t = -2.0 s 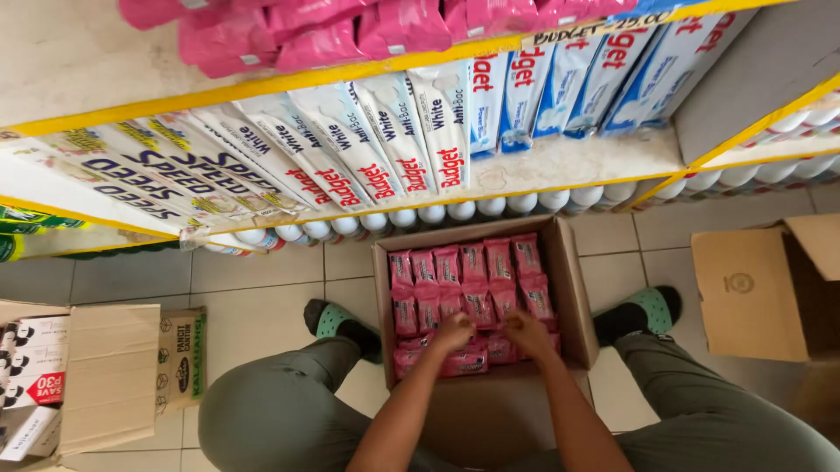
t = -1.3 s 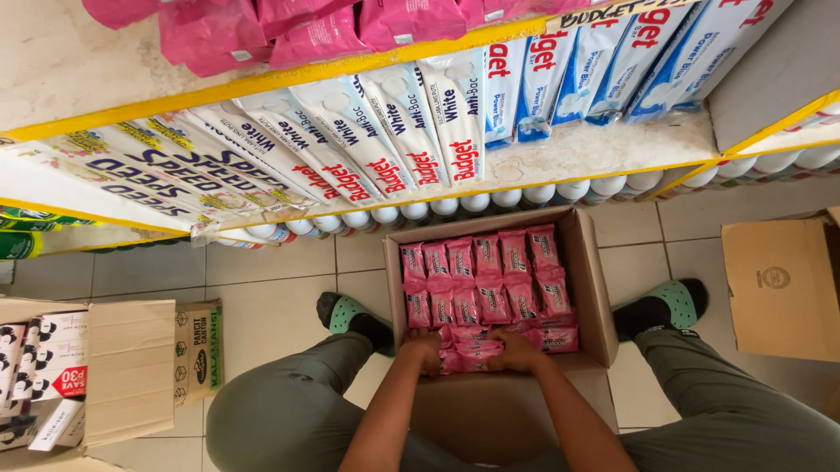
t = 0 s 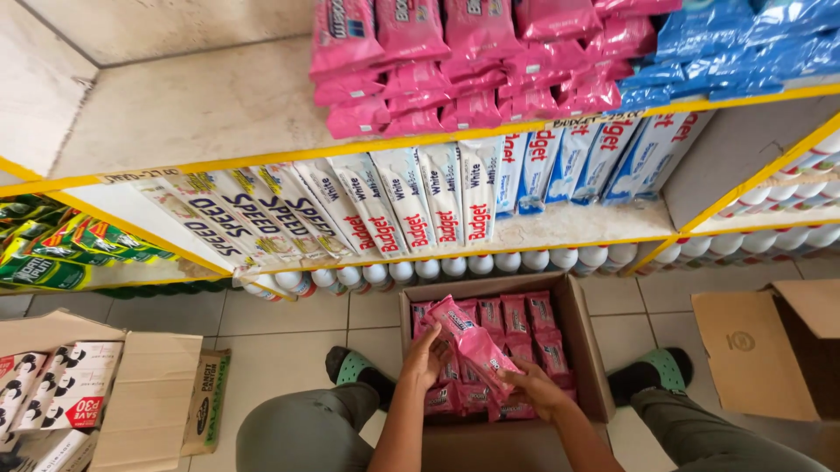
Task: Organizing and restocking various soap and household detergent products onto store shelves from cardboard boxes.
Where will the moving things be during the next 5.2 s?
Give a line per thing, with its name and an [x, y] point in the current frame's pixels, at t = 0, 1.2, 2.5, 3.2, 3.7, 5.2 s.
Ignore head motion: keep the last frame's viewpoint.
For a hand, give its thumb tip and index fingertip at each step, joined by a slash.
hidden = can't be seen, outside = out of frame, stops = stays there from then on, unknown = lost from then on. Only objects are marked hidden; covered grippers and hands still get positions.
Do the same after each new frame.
pink soap packet bundle: [472, 347] [514, 62] outside outside outside hidden
left hand: [436, 326]/[438, 326] outside outside outside outside [445, 346]/[445, 360]
right hand: [501, 369]/[496, 362] [557, 198]/[568, 152] [539, 7]/outside outside outside [480, 370]/[480, 365]

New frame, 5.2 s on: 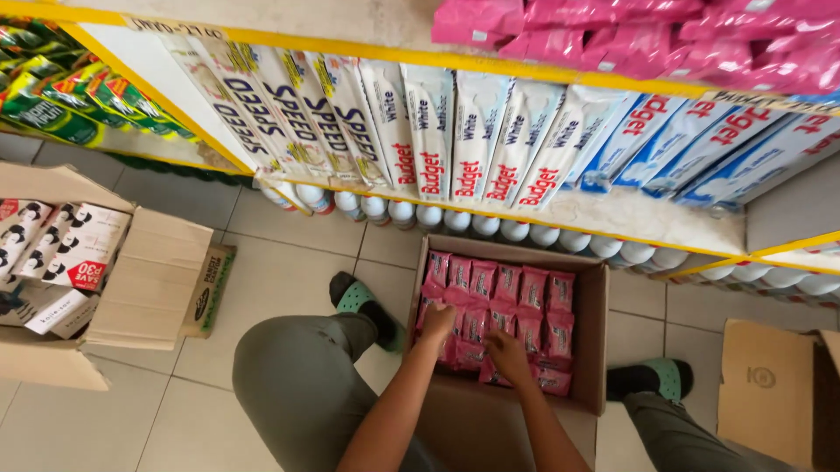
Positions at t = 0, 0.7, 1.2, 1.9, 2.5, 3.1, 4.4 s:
pink soap packet bundle: [532, 378] [509, 357] [513, 363] [516, 369] [538, 374] [525, 356] [519, 205]
left hand: [453, 307]/[449, 320] [490, 370]/[479, 372] [498, 380]/[481, 378] [496, 385]/[483, 383] [503, 366]/[493, 367] [489, 316]/[522, 322] [477, 153]/[504, 117]
right hand: [485, 341]/[486, 335] [537, 369]/[537, 348] [546, 373]/[554, 347] [543, 379]/[548, 356] [545, 377]/[552, 376] [533, 372]/[548, 343] [554, 315]/[573, 251]

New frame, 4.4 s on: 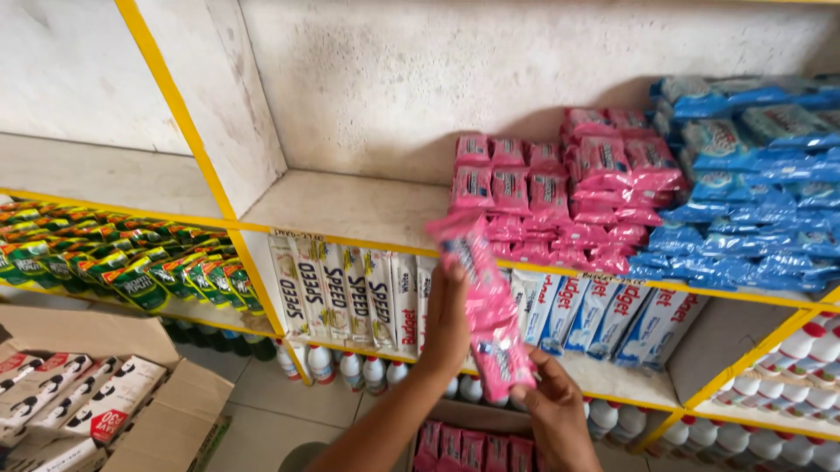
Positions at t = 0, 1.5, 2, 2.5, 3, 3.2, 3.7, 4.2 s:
pink soap packet bundle: [480, 304] [547, 141] [542, 143] [545, 145] [550, 140] [555, 139] [561, 151] [561, 151]
left hand: [458, 272]/[470, 263] [534, 114]/[530, 117] [531, 119]/[538, 125] [533, 120]/[538, 132] [543, 108]/[536, 116] [547, 99]/[536, 111] [499, 346]/[510, 359] outside
right hand: [513, 389]/[521, 349] [547, 172]/[554, 133] [551, 173]/[554, 128] [547, 180]/[555, 132] [546, 187]/[559, 135] [554, 185]/[573, 134] [526, 393]/[526, 373] outside

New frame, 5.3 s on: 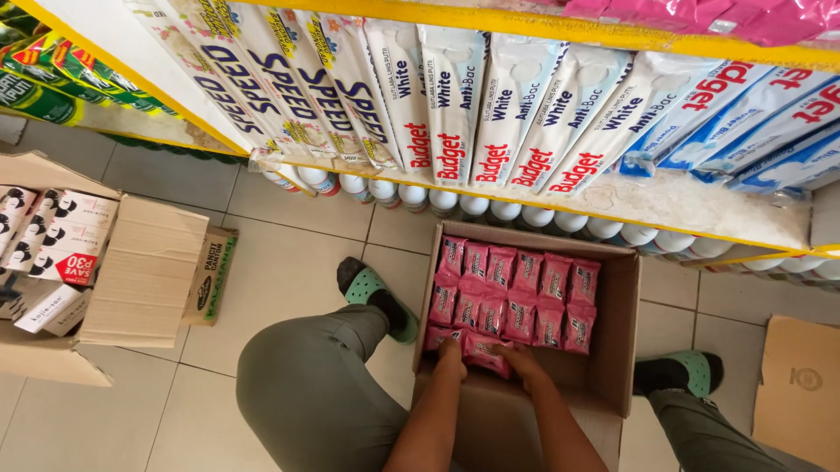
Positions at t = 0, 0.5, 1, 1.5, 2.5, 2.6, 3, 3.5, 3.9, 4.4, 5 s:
pink soap packet bundle: [472, 349] [481, 354] [486, 352] [479, 338] hidden outside outside outside outside outside outside
left hand: [447, 328]/[450, 338] [443, 323]/[463, 332] [443, 312]/[458, 309] [436, 291]/[452, 279] unknown
right hand: [493, 346]/[504, 345] [491, 351]/[497, 352] [512, 356]/[510, 336] [525, 343]/[518, 319] [777, 21]/outside outside outside unknown

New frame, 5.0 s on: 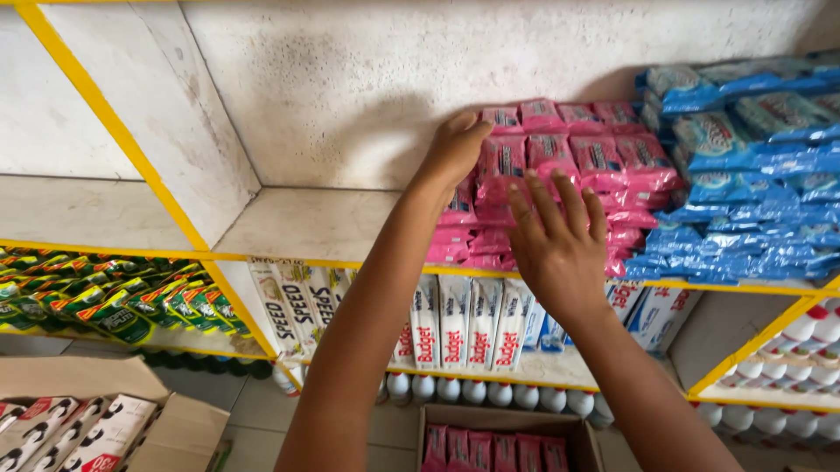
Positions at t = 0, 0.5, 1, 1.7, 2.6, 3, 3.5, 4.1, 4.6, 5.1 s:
pink soap packet bundle: outside outside outside outside outside outside outside outside outside [425, 379]
left hand: [488, 125]/[486, 135] [472, 390]/[474, 377] outside outside outside outside outside outside [447, 453]/[450, 443] [413, 336]/[422, 325]
right hand: [513, 227]/[513, 185] [531, 421]/[530, 411] outside outside outside outside outside outside outside [488, 444]/[486, 397]

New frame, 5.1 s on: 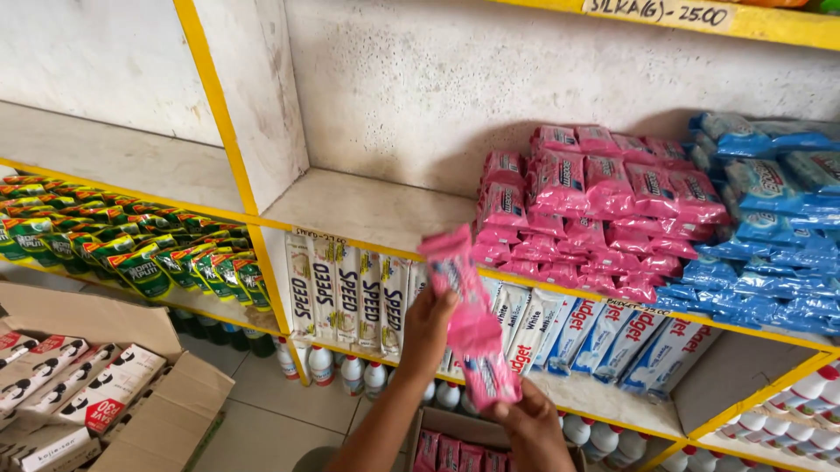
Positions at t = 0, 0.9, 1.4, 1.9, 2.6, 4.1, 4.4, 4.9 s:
pink soap packet bundle: [470, 319] [518, 177] [515, 172] [512, 166] [512, 166] hidden hidden hidden
left hand: [453, 296]/[458, 292] [515, 137]/[503, 161] [513, 139]/[497, 140] [509, 134]/[522, 130] [495, 152]/[509, 142] outside outside outside
right hand: [497, 411]/[498, 373] [511, 265]/[532, 228] [499, 224]/[517, 170] [492, 218]/[506, 165] [502, 220]/[520, 173] outside outside outside

